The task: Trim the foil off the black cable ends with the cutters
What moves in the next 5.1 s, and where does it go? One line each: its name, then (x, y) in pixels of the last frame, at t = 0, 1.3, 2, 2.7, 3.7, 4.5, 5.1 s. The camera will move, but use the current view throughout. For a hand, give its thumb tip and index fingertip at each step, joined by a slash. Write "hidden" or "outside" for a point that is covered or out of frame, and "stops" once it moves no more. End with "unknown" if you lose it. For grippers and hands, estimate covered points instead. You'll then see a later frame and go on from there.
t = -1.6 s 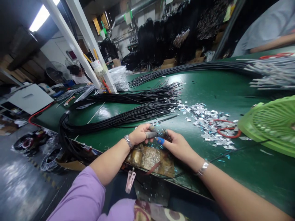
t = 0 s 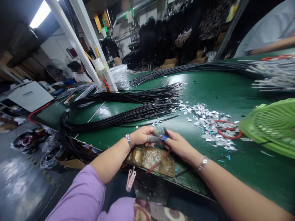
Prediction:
small black cutters: (167, 135) (171, 132) (170, 136) (173, 134) (172, 131) (170, 135) (167, 139)
single black cable: (159, 138) (160, 134) (159, 132) (161, 138) (160, 134) stops
left hand: (163, 141)/(158, 139) (164, 137)/(157, 137) (160, 134)/(156, 134) (163, 140)/(157, 140) (161, 133)/(154, 133) stops
right hand: (157, 135)/(161, 139) (160, 131)/(164, 137) (162, 135)/(167, 140) (161, 138)/(165, 142) (161, 131)/(163, 138) (163, 135)/(164, 137) (161, 138)/(165, 143)

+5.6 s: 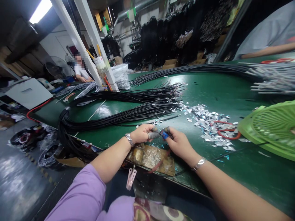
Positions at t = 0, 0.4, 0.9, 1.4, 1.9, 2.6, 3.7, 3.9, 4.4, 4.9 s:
small black cutters: (169, 134) (172, 134) (175, 132) (173, 130) (173, 131) (170, 132) (171, 136) (179, 133) (169, 135) (176, 141)
single black cable: (159, 133) (159, 131) (159, 133) (160, 132) (160, 133) (160, 133) (162, 135) (162, 134) (162, 135) (161, 141)
left hand: (163, 136)/(156, 135) (162, 132)/(154, 133) (163, 136)/(155, 136) (163, 134)/(155, 134) (163, 134)/(156, 134) (162, 135)/(156, 135) (154, 139)/(155, 139) (161, 137)/(159, 138) (163, 137)/(156, 140) (161, 140)/(154, 141)
right hand: (163, 135)/(165, 138) (165, 133)/(166, 136) (166, 131)/(168, 134) (163, 128)/(164, 135) (163, 129)/(163, 135) (160, 135)/(162, 136) (170, 139)/(173, 140) (164, 136)/(170, 139) (171, 138)/(170, 137) (171, 151)/(175, 150)

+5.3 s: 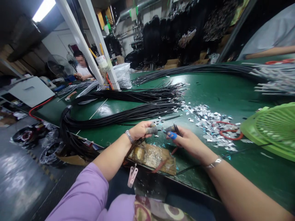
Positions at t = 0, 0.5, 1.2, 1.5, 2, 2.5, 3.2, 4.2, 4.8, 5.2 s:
small black cutters: (177, 132) (179, 134) (177, 130) (177, 130) (180, 130) (180, 130) (177, 131) (176, 131) (173, 134) (169, 136)
single black cable: (159, 130) (164, 137) (163, 133) (163, 132) (162, 131) (162, 130) (164, 135) (163, 136) (161, 134) (160, 133)
left hand: (160, 130)/(155, 133) (166, 138)/(157, 138) (165, 135)/(159, 134) (165, 133)/(158, 134) (166, 132)/(158, 134) (165, 129)/(159, 134) (167, 136)/(161, 134) (165, 139)/(161, 138) (163, 136)/(157, 137) (163, 134)/(155, 135)
right hand: (165, 133)/(167, 134) (169, 139)/(173, 140) (166, 131)/(168, 133) (165, 134)/(166, 133) (164, 131)/(166, 128) (164, 130)/(166, 128) (167, 136)/(165, 129) (163, 134)/(165, 130) (165, 134)/(163, 134) (167, 138)/(167, 140)

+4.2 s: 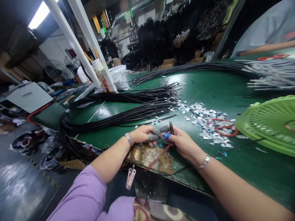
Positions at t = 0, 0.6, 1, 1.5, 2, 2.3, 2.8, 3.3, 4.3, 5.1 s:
small black cutters: (171, 130) (169, 134) (166, 135) (174, 133) (190, 124) (178, 128) (174, 130) (170, 131) (175, 133) (175, 129)
single black cable: (159, 136) (158, 135) (157, 133) (161, 137) (152, 126) (156, 128) stops
left hand: (162, 139)/(158, 138) (160, 136)/(154, 137) (159, 134)/(152, 136) (161, 137)/(156, 139) (152, 125)/(149, 131) (155, 127)/(151, 132) (158, 129)/(151, 133) stops
right hand: (159, 134)/(161, 130) (161, 134)/(160, 134) (164, 138)/(164, 140) (163, 138)/(166, 140) (177, 122)/(183, 128) (163, 128)/(165, 130) (160, 131)/(163, 133) (157, 135)/(161, 134) (168, 133)/(164, 133) (161, 129)/(163, 134)

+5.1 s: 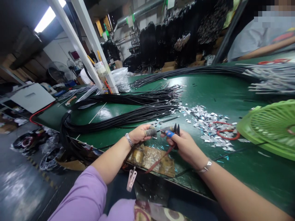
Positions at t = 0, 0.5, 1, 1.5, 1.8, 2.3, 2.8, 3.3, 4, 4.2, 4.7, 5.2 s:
small black cutters: (177, 131) (176, 131) (179, 132) (170, 140) (177, 136) (173, 134) (172, 132) (175, 132) (176, 133) (178, 138) (151, 199) (145, 176)
single black cable: (159, 131) (159, 134) (158, 133) (159, 133) (157, 131) (161, 136) (159, 133) (161, 133) (161, 133) (162, 141) (141, 207) (128, 186)
left hand: (159, 131)/(154, 135) (161, 134)/(155, 137) (159, 132)/(155, 137) (159, 133)/(155, 136) (158, 130)/(153, 134) (164, 138)/(155, 139) (158, 135)/(156, 134) (163, 133)/(156, 135) (163, 136)/(156, 136) (164, 143)/(156, 144) (139, 204)/(135, 206) (127, 188)/(128, 188)
right hand: (162, 131)/(164, 136) (162, 130)/(164, 135) (163, 133)/(165, 127) (166, 139)/(162, 136) (165, 134)/(163, 133) (164, 131)/(165, 135) (160, 131)/(161, 131) (162, 133)/(166, 136) (164, 134)/(167, 136) (165, 142)/(169, 143) (152, 211)/(156, 209) (136, 174)/(141, 185)

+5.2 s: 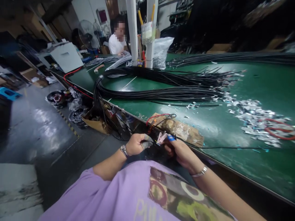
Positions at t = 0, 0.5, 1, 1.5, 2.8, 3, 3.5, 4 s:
small black cutters: (173, 139) (172, 138) (172, 138) (168, 144) (165, 149) (167, 146) (167, 143) (167, 142)
single black cable: (153, 142) (154, 142) (155, 144) (154, 149) (152, 152) (152, 150) (153, 141) (154, 143)
left hand: (152, 143)/(152, 144) (154, 143)/(153, 144) (156, 145)/(153, 146) (156, 150)/(152, 152) (156, 157)/(151, 156) (152, 151)/(149, 153) (152, 143)/(153, 141) (152, 145)/(153, 143)
right hand: (166, 135)/(165, 145) (165, 131)/(166, 144) (164, 132)/(166, 143) (165, 133)/(162, 144) (155, 150)/(159, 155) (158, 144)/(163, 152) (164, 131)/(162, 141) (165, 131)/(162, 141)

